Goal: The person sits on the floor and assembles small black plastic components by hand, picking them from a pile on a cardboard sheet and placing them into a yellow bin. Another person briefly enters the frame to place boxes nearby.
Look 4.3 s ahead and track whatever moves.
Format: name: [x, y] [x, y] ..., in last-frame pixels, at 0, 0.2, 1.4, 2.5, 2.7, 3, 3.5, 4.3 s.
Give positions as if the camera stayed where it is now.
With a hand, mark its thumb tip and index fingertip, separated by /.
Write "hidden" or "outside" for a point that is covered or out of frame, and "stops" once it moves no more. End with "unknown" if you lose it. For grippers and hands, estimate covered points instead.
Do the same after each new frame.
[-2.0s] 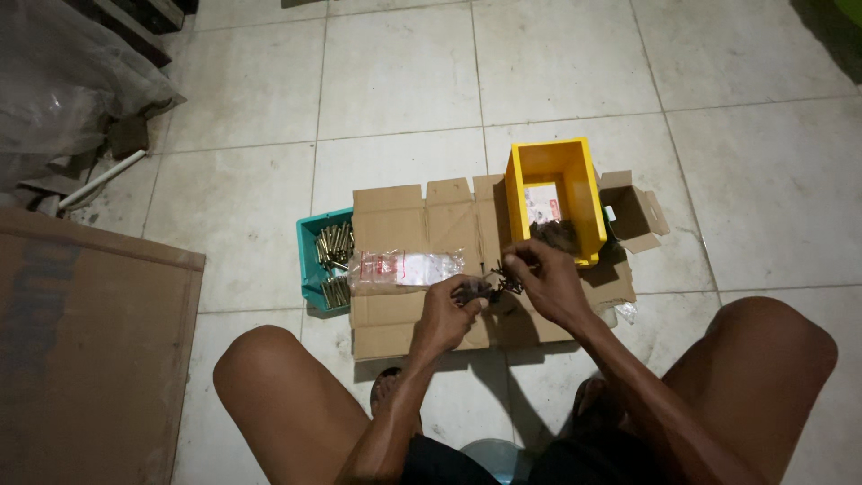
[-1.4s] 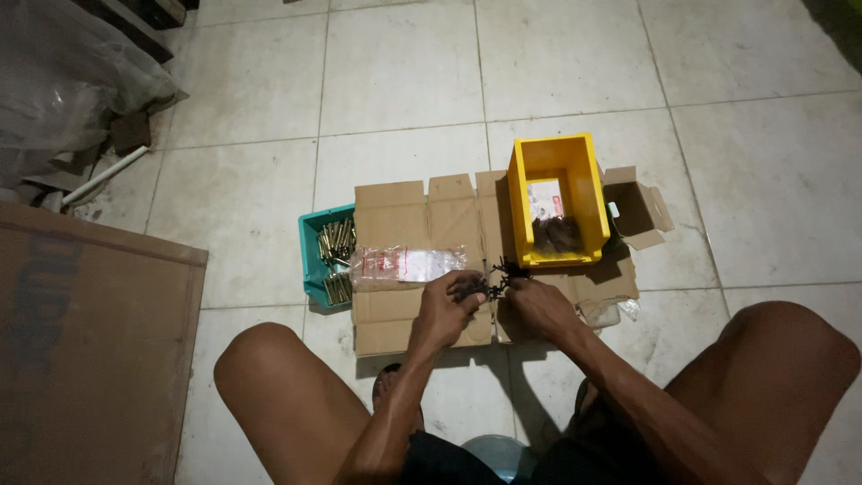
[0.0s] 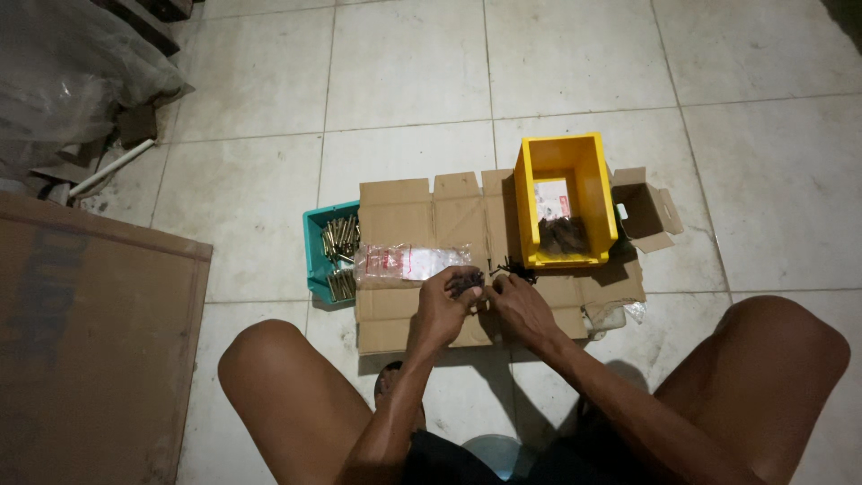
left hand: [478, 291]/[475, 271] [477, 292]/[473, 271] [487, 299]/[481, 276] [488, 299]/[481, 275] [492, 283]/[491, 274] [496, 286]/[492, 276] stops
right hand: [495, 304]/[495, 300] [495, 302]/[494, 297] [504, 263]/[499, 250] [507, 270]/[498, 255] [505, 270]/[495, 256] [507, 269]/[497, 254] [504, 260]/[497, 244] [501, 265]/[490, 252]

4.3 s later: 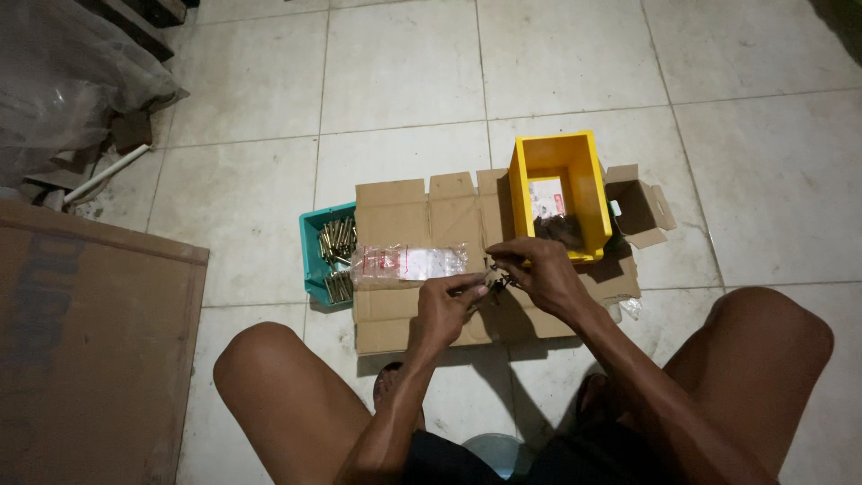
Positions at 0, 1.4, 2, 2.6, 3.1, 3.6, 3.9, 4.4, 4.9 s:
left hand: [489, 290]/[485, 276] [490, 292]/[484, 263] [484, 296]/[473, 257] [473, 304]/[478, 253] [480, 292]/[480, 254] [473, 268]/[481, 261] [476, 268]/[482, 261] [486, 280]/[481, 266] [468, 278]/[462, 266]
right hand: [497, 263]/[485, 250] [515, 244]/[504, 232] [502, 297]/[492, 285] [501, 296]/[499, 284] [486, 290]/[492, 292] [485, 295]/[486, 284] [490, 301]/[489, 293] [499, 289]/[492, 281] [500, 293]/[492, 285]

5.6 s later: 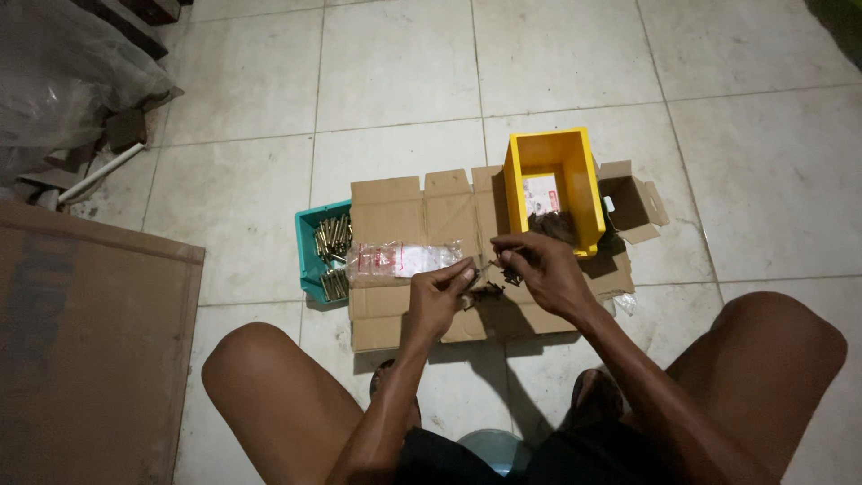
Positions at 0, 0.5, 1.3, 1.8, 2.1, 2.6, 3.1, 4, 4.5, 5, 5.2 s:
left hand: [476, 274]/[470, 257] [474, 274]/[470, 257] [474, 274]/[470, 257] [475, 275]/[472, 258] [473, 276]/[468, 258] [479, 284]/[463, 253] [478, 288]/[464, 255] [478, 289]/[464, 258] [478, 289]/[465, 259] [480, 293]/[469, 264] [485, 297]/[473, 267]
right hand: [505, 255]/[490, 241] [503, 262]/[489, 252] [507, 261]/[491, 253] [505, 264]/[485, 240] [504, 263]/[487, 237] [507, 298]/[494, 285] [498, 294]/[493, 291] [500, 301]/[497, 294] [503, 305]/[495, 296] [503, 262]/[498, 253] [494, 269]/[491, 257]

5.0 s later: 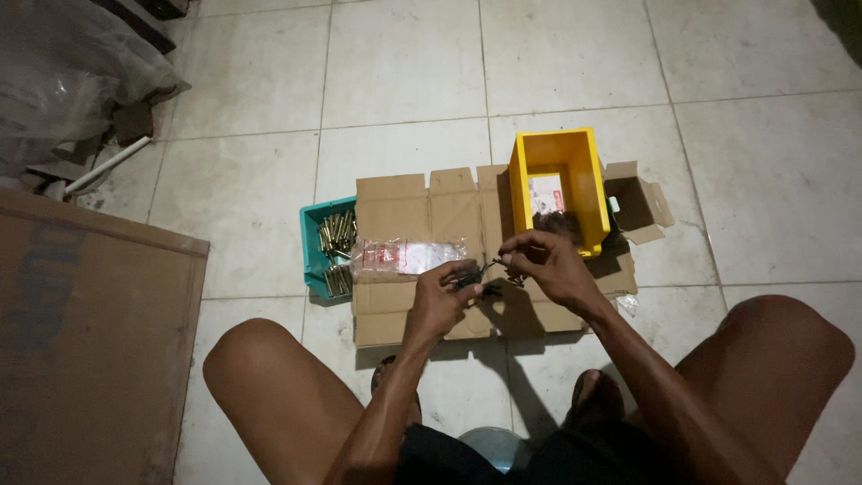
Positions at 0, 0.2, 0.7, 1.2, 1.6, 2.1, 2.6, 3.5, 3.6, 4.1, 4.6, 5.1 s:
right hand: [507, 259]/[503, 250] [498, 266]/[495, 254] [495, 265]/[492, 256] [495, 262]/[494, 254] [505, 286]/[500, 282] [504, 298]/[499, 291] [499, 291]/[501, 284] [503, 276]/[506, 266] [506, 276]/[508, 265] [503, 274]/[499, 268] [506, 267]/[497, 255] [504, 302]/[491, 290]

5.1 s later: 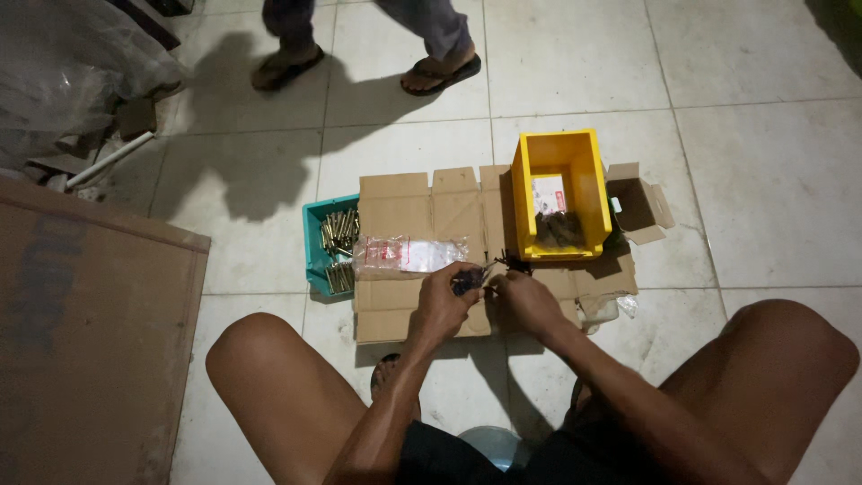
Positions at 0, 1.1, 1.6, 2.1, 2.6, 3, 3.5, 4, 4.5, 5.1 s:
right hand: [505, 301]/[493, 289] [500, 261]/[502, 251] [502, 256]/[501, 250] [495, 307]/[490, 287] [500, 294]/[493, 284] [500, 256]/[499, 251] [498, 263]/[489, 255] [512, 250]/[500, 240] [498, 264]/[505, 266] [497, 274]/[506, 279]

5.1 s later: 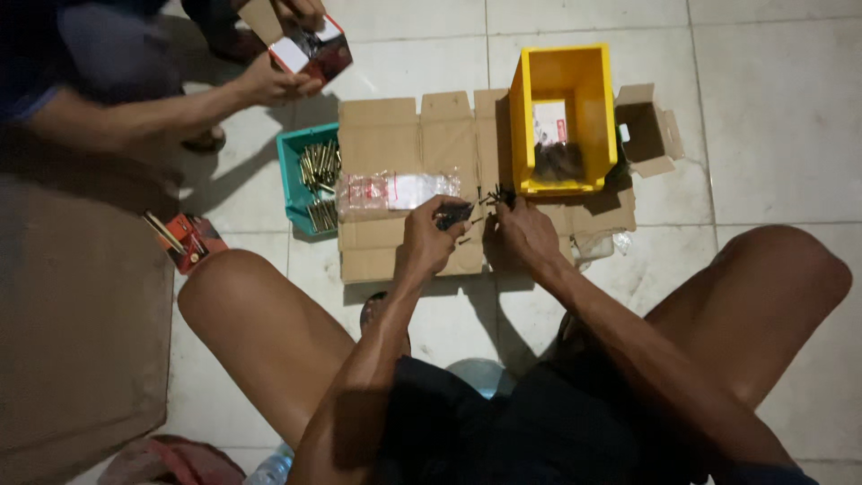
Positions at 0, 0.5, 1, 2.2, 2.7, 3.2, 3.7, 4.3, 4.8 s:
small clear bag of black screws: [454, 213] [455, 211] [457, 217] [465, 225] stops
left hand: [469, 226]/[462, 205] [469, 224]/[465, 204] [470, 230]/[467, 210] [469, 235]/[473, 216] [466, 238]/[472, 218] stops
right hand: [492, 204]/[501, 210] [500, 207]/[513, 201] [504, 211]/[502, 208] [487, 210]/[486, 199] [512, 239]/[515, 230] [489, 213]/[489, 209] [485, 217]/[484, 210] [498, 216]/[489, 210] [508, 221]/[499, 217]

